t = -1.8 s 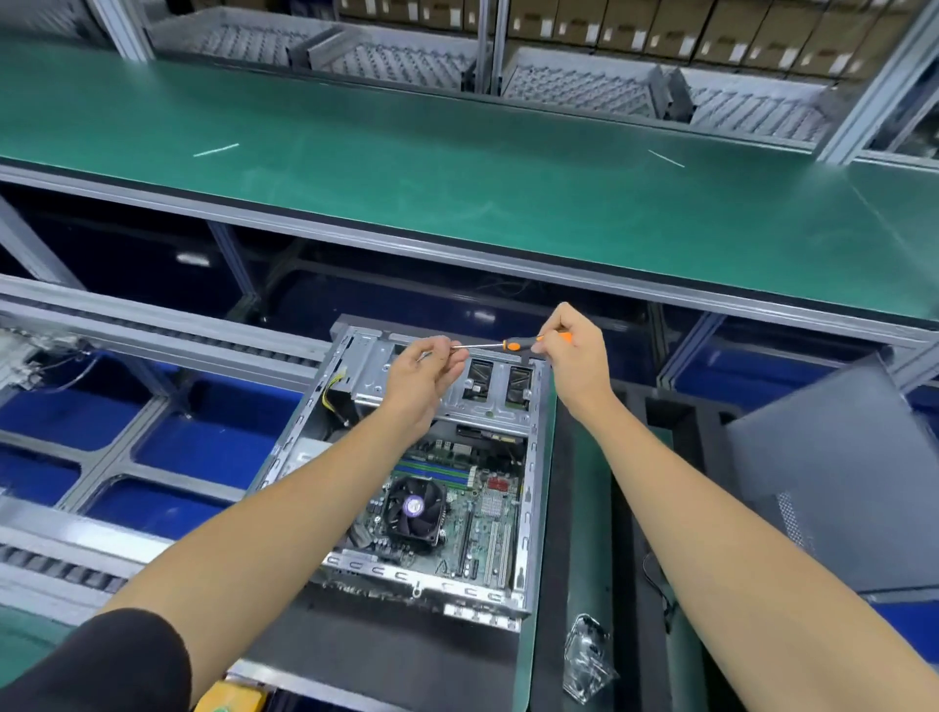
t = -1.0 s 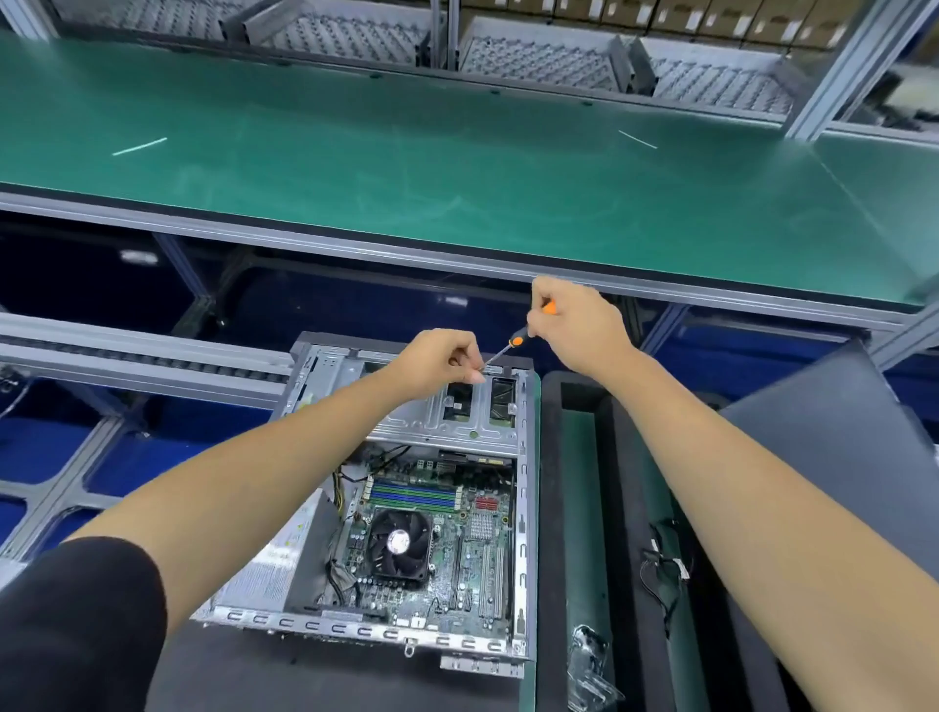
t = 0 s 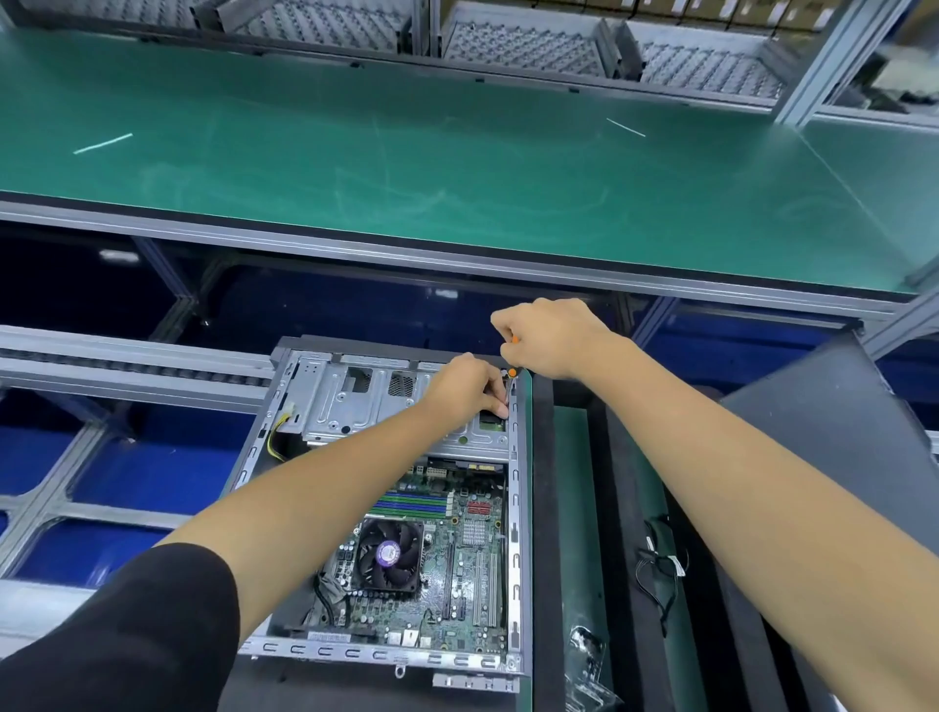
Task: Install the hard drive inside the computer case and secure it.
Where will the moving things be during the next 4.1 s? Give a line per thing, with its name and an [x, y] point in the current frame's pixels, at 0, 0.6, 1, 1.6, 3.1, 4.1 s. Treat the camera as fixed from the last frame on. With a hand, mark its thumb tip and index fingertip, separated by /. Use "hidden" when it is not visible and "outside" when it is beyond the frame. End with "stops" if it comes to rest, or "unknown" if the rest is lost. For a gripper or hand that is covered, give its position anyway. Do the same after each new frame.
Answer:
left hand: [507, 419]/[498, 409] [495, 408]/[494, 406] [502, 408]/[496, 403] [505, 407]/[499, 399] [519, 401]/[504, 385] [522, 404]/[512, 373]
right hand: [517, 343]/[524, 344] [498, 340]/[516, 342] [493, 333]/[520, 342] [509, 334]/[538, 336] [505, 350]/[538, 342] [511, 355]/[534, 348]

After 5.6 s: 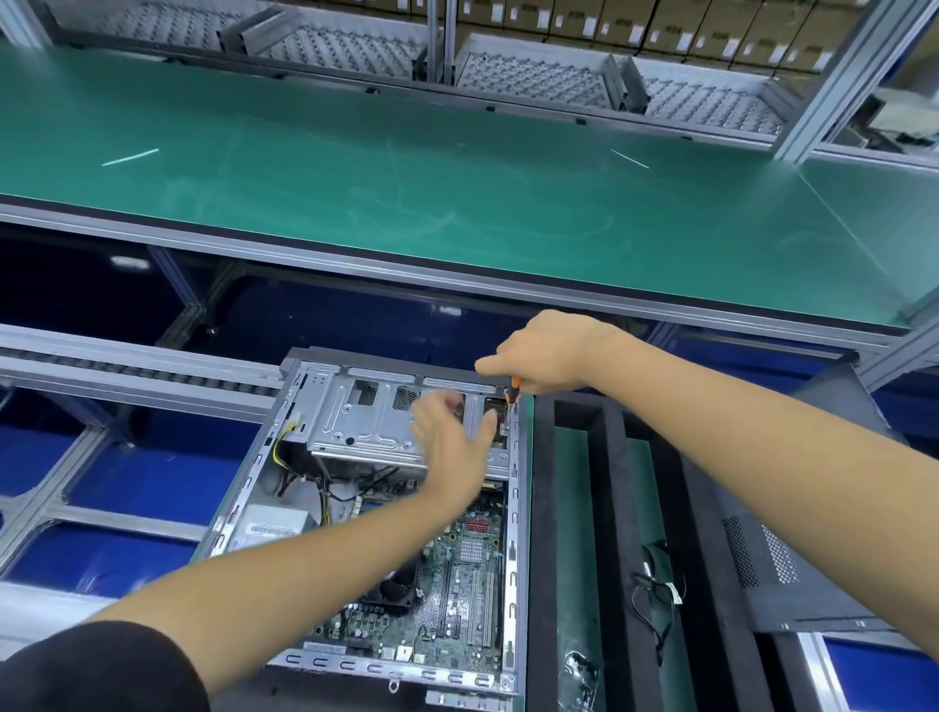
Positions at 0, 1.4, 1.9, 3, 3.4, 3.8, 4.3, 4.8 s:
left hand: [490, 416]/[460, 405] [501, 463]/[493, 460] stops
right hand: [516, 365]/[494, 362] [521, 363]/[507, 363] [519, 373]/[500, 358] [531, 367]/[509, 364] [494, 370]/[526, 358] [507, 369]/[528, 364] [516, 367]/[524, 365] [516, 379]/[507, 372]

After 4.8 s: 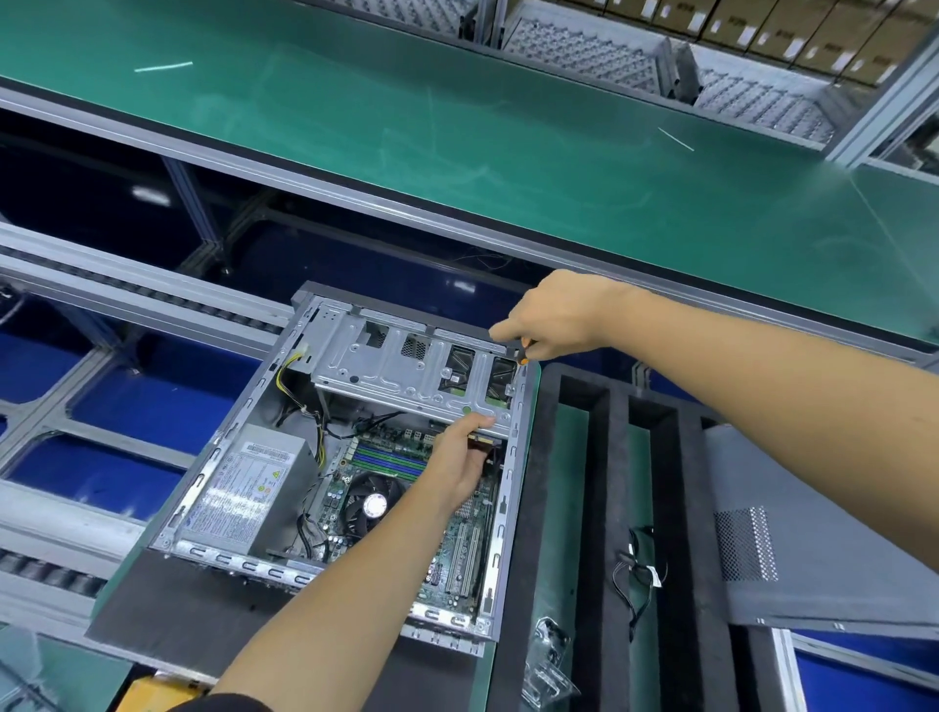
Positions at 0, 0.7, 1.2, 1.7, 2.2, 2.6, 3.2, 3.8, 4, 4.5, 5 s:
orange and black screwdriver: [524, 357] [545, 357] [528, 359] [500, 380] [413, 488] [401, 512] [393, 517] [388, 513] [408, 461] [500, 369] [505, 332]
left hand: [498, 427]/[496, 421] [500, 426]/[497, 419] [498, 427]/[496, 421] [458, 471]/[446, 474] [225, 630]/[202, 602] [243, 614]/[232, 588] [254, 614]/[258, 597] [247, 629]/[255, 645] [315, 491]/[310, 498] [419, 372]/[412, 352] [440, 357]/[431, 324]
right hand: [530, 337]/[523, 328] [551, 346]/[569, 330] [546, 338]/[539, 335] [516, 373]/[514, 360] [429, 500]/[441, 497] [414, 525]/[424, 530] [410, 525]/[416, 532] [406, 524]/[414, 533] [422, 471]/[429, 480] [527, 374]/[530, 368] [532, 333]/[534, 328]

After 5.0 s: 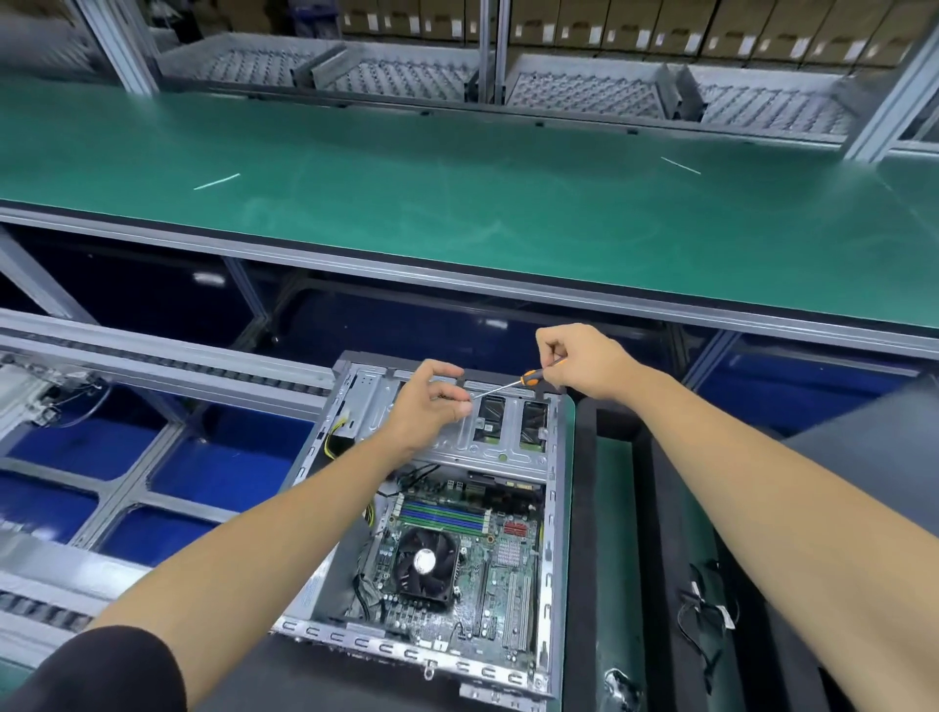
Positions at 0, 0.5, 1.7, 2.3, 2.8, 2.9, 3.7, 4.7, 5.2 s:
orange and black screwdriver: [530, 379] [525, 378] [516, 374] [518, 374] [522, 371] [522, 372] [503, 384] [477, 382] [479, 380]
left hand: [472, 409]/[460, 378] [477, 410]/[464, 382] [471, 407]/[454, 376] [478, 410]/[458, 382] [482, 410]/[472, 381] [483, 410]/[475, 383] [486, 421]/[478, 400] [474, 416]/[474, 407] [485, 417]/[482, 415]
right hand: [555, 377]/[556, 373] [549, 375]/[548, 370] [532, 370]/[541, 368] [537, 370]/[545, 365] [538, 366]/[548, 359] [539, 367]/[547, 358] [510, 369]/[516, 365] [473, 364]/[479, 360] [473, 362]/[471, 348]

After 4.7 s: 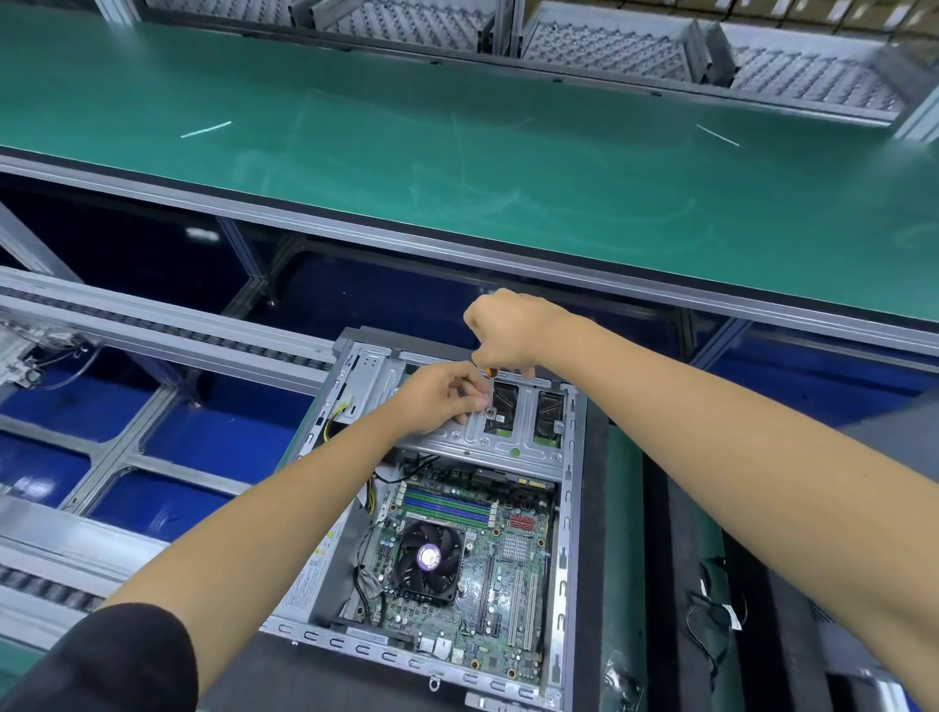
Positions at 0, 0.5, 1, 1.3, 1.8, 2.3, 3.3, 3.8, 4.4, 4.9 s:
right hand: [489, 351]/[497, 347] [490, 349]/[489, 334] [498, 357]/[495, 339] [496, 347]/[497, 338] [489, 354]/[515, 341] [482, 355]/[500, 341] [497, 360]/[480, 339] [503, 362]/[483, 339] [503, 355]/[494, 339] [504, 346]/[498, 327]

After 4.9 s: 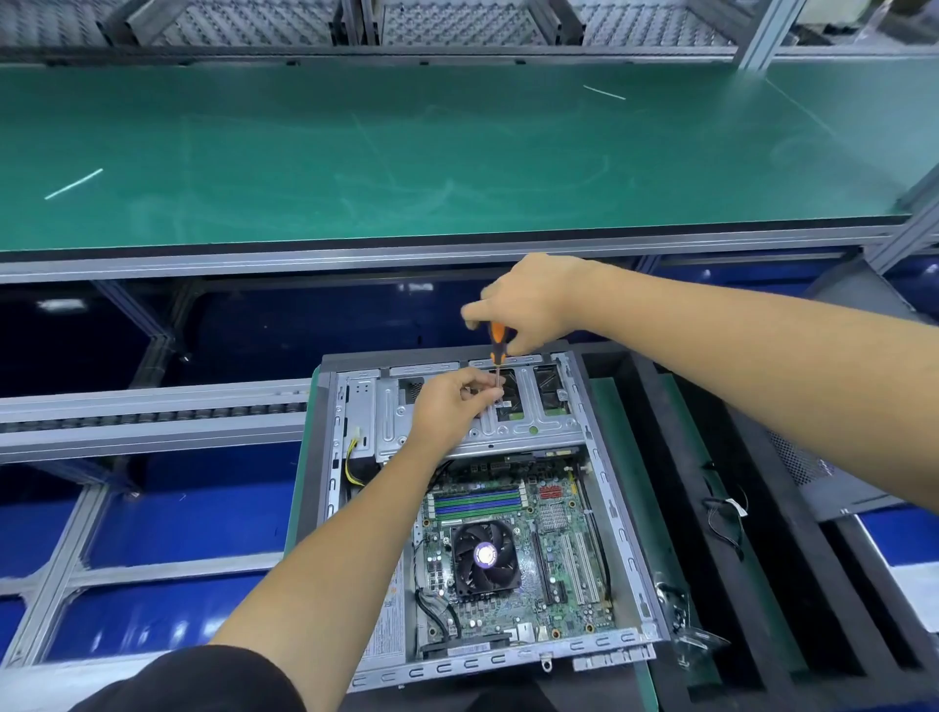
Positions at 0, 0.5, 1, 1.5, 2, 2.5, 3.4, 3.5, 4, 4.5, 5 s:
orange and black screwdriver: [497, 352] [501, 353] [504, 358] [505, 360] [500, 362] [504, 361] [510, 331] [507, 331] [514, 324] [522, 331] [580, 361]
left hand: [499, 392]/[499, 384] [500, 390]/[502, 383] [498, 391]/[500, 384] [495, 392]/[499, 385] [497, 393]/[501, 383] [497, 390]/[503, 386] [487, 375]/[483, 369] [487, 377]/[483, 370] [480, 374]/[485, 366] [497, 378]/[504, 363] [566, 411]/[574, 378]
right hand: [502, 335]/[490, 319] [506, 332]/[501, 315] [496, 331]/[518, 313] [492, 329]/[530, 317] [494, 335]/[514, 322] [507, 334]/[512, 326] [514, 306]/[539, 302] [513, 308]/[538, 304] [522, 299]/[543, 309] [530, 306]/[552, 303] [581, 330]/[604, 326]

